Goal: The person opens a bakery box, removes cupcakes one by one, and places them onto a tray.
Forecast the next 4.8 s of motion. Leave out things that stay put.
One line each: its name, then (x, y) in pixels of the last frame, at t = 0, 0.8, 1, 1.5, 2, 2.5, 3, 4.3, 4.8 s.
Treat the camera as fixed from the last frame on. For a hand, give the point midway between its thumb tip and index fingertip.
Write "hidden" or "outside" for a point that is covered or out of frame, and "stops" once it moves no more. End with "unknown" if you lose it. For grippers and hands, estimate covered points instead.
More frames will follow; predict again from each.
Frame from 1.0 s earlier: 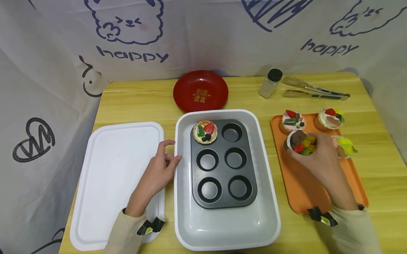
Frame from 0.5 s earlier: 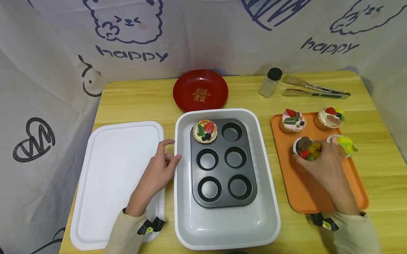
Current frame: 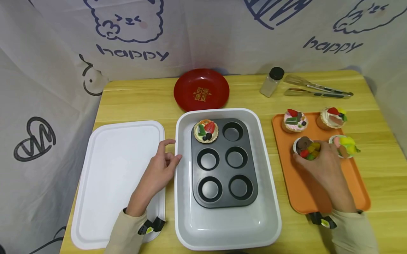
cream cupcake with strawberry and dark berries: (206, 131) (206, 131) (206, 131) (206, 131) (206, 131) (206, 131) (205, 130) (205, 128) (211, 123)
right hand: (298, 148) (297, 147) (298, 146) (300, 140) (252, 113) (212, 117) (201, 129) (201, 129) (210, 124)

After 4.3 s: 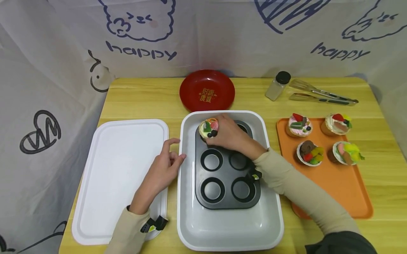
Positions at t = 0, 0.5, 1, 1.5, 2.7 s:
cream cupcake with strawberry and dark berries: (210, 129) (216, 124) (252, 130) (295, 157) (320, 190)
right hand: (206, 130) (215, 125) (249, 130) (287, 155) (312, 187)

